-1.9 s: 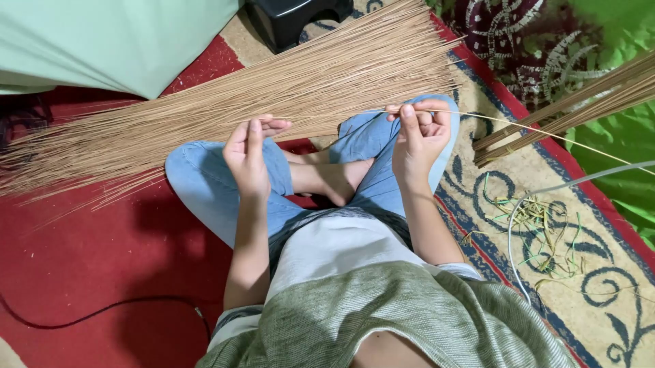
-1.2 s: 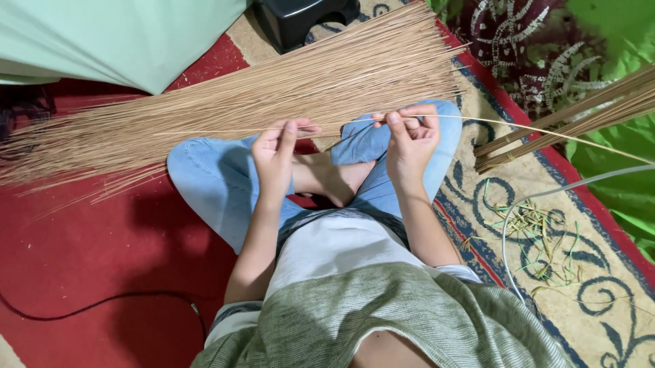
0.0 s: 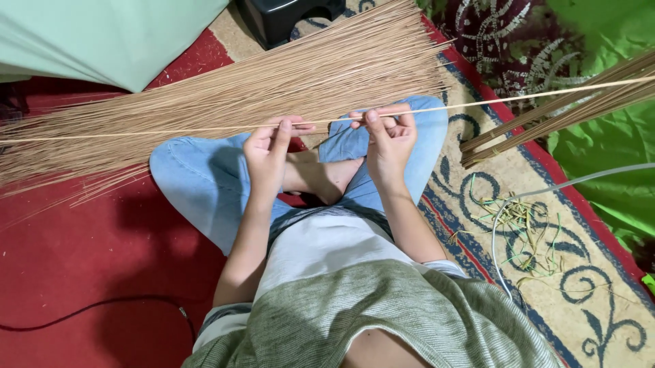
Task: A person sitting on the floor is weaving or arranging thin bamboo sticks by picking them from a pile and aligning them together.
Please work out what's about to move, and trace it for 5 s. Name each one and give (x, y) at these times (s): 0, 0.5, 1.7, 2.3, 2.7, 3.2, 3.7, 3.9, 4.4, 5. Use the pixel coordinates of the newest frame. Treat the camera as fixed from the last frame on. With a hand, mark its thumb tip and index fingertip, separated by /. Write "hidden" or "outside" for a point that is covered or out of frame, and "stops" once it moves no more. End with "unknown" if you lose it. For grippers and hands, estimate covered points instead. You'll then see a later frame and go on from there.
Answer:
thin bamboo stick: (333, 121) (278, 115) (216, 138) (212, 142) (208, 142) (206, 143) (216, 130) (236, 127) (266, 127) (310, 125)
left hand: (287, 122)/(298, 122) (249, 115)/(262, 112) (286, 131)/(293, 128) (279, 132)/(285, 127) (273, 132)/(281, 127) (283, 128)/(290, 124) (281, 123)/(290, 116) (246, 127)/(256, 120) (264, 132)/(270, 123) (289, 132)/(297, 124)
right hand: (369, 110)/(379, 111) (384, 104)/(390, 105) (371, 118)/(377, 114) (399, 118)/(388, 113) (390, 118)/(386, 111) (355, 125)/(356, 121) (391, 103)/(384, 102) (436, 93)/(429, 91) (395, 107)/(405, 102) (369, 118)/(388, 115)

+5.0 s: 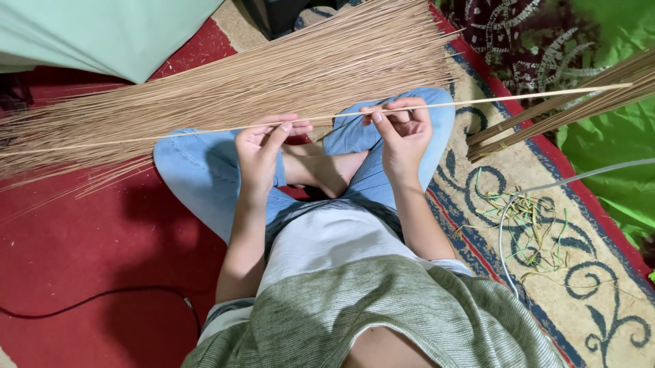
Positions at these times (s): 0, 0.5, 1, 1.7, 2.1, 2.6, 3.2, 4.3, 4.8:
thin bamboo stick: (312, 119) (333, 118) (363, 108) (394, 105) (396, 100) (379, 111) (302, 165) (278, 175) (278, 175)
left hand: (291, 125)/(299, 118) (288, 124)/(293, 118) (250, 121)/(255, 114) (234, 121)/(240, 115) (218, 120)/(220, 117) (187, 143)/(140, 149) (205, 184)/(203, 187) (274, 95)/(272, 91) (274, 87)/(262, 84)
right hand: (372, 111)/(391, 107) (382, 109)/(407, 106) (425, 103)/(452, 105) (414, 105)/(430, 107) (407, 97)/(427, 92) (380, 115)/(386, 104) (339, 160)/(334, 157) (359, 66)/(356, 66) (360, 56)/(360, 57)

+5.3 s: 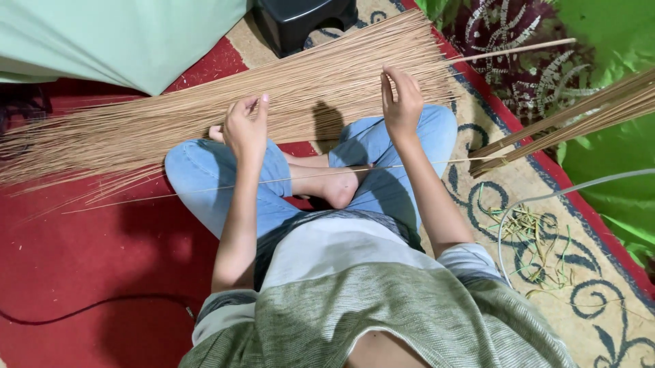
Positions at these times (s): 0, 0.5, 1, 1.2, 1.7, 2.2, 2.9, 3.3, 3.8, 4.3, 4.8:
thin bamboo stick: (302, 96) (290, 137) (282, 141) (268, 138) (253, 150) (249, 150) (246, 149) (248, 150) (273, 140) (320, 136) (342, 140)
left hand: (266, 96)/(260, 101) (258, 131)/(277, 135) (284, 136)/(295, 135) (260, 137)/(274, 132) (295, 146)/(304, 142) (274, 147)/(284, 144) (271, 146)/(281, 143) (281, 148)/(290, 145) (250, 143)/(262, 136) (253, 140)/(270, 136) (273, 144)/(289, 140)
right hand: (383, 76)/(384, 69) (410, 116)/(422, 121) (397, 128)/(400, 127) (421, 126)/(416, 125) (406, 135)/(404, 127) (415, 143)/(405, 133) (419, 147)/(409, 134) (406, 142)/(408, 133) (463, 130)/(463, 121) (462, 134)/(456, 129) (432, 136)/(433, 131)

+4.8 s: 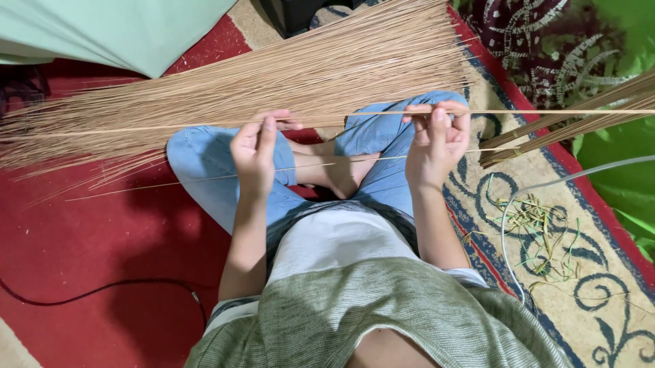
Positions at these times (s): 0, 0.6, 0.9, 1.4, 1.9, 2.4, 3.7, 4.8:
thin bamboo stick: (343, 114) (348, 126) (354, 126) (368, 126) (380, 123) (395, 126) stops
left hand: (269, 120)/(286, 116) (289, 123)/(306, 123) (294, 125)/(311, 124) (297, 128)/(313, 124) (285, 124)/(306, 123) (305, 124)/(323, 125) (291, 132)/(311, 132) (301, 128)/(319, 127)
right hand: (440, 110)/(441, 105) (419, 118)/(429, 115) (423, 119)/(432, 118) (430, 124)/(446, 120) (447, 119)/(460, 118) (454, 128)/(467, 129) (422, 128)/(436, 132) (405, 127)/(418, 127)

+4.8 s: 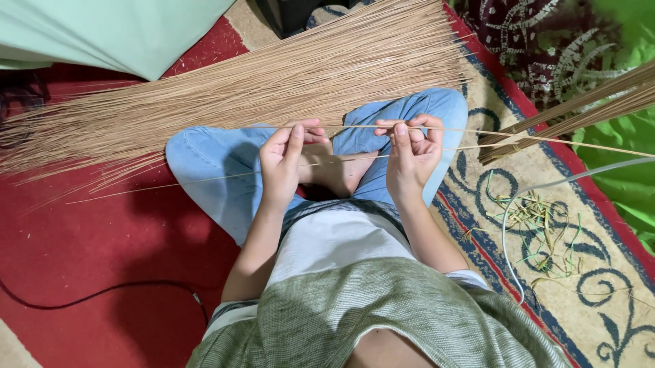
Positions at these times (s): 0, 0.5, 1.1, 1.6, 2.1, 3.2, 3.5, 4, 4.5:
thin bamboo stick: (389, 126) (395, 122) (387, 123) (379, 125) (344, 118) (291, 116) (264, 131) (250, 125) (241, 129)
left hand: (297, 126)/(315, 125) (298, 126)/(317, 121) (294, 125)/(314, 126) (314, 128)/(331, 124) (256, 120)/(276, 119) (223, 121)/(241, 115) (310, 125)/(322, 124) (264, 124)/(276, 115) (272, 126)/(284, 121)
right hand: (401, 123)/(414, 123) (422, 118)/(433, 119) (421, 118)/(430, 116) (410, 118)/(419, 117) (430, 111)/(436, 110) (454, 102)/(458, 101) (393, 119)/(397, 116) (427, 114)/(419, 111) (433, 120)/(425, 110)

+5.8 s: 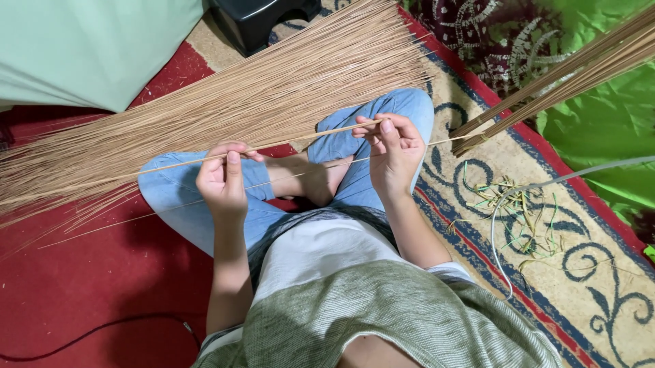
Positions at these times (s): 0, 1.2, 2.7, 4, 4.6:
left hand: (232, 152)/(244, 150) (243, 152)/(255, 150) (239, 150)/(250, 145) (236, 157)/(247, 158) (249, 154)/(260, 153)
right hand: (385, 121)/(378, 117) (368, 125)/(364, 125) (379, 125)/(375, 112) (385, 117)/(379, 118) (356, 130)/(353, 129)

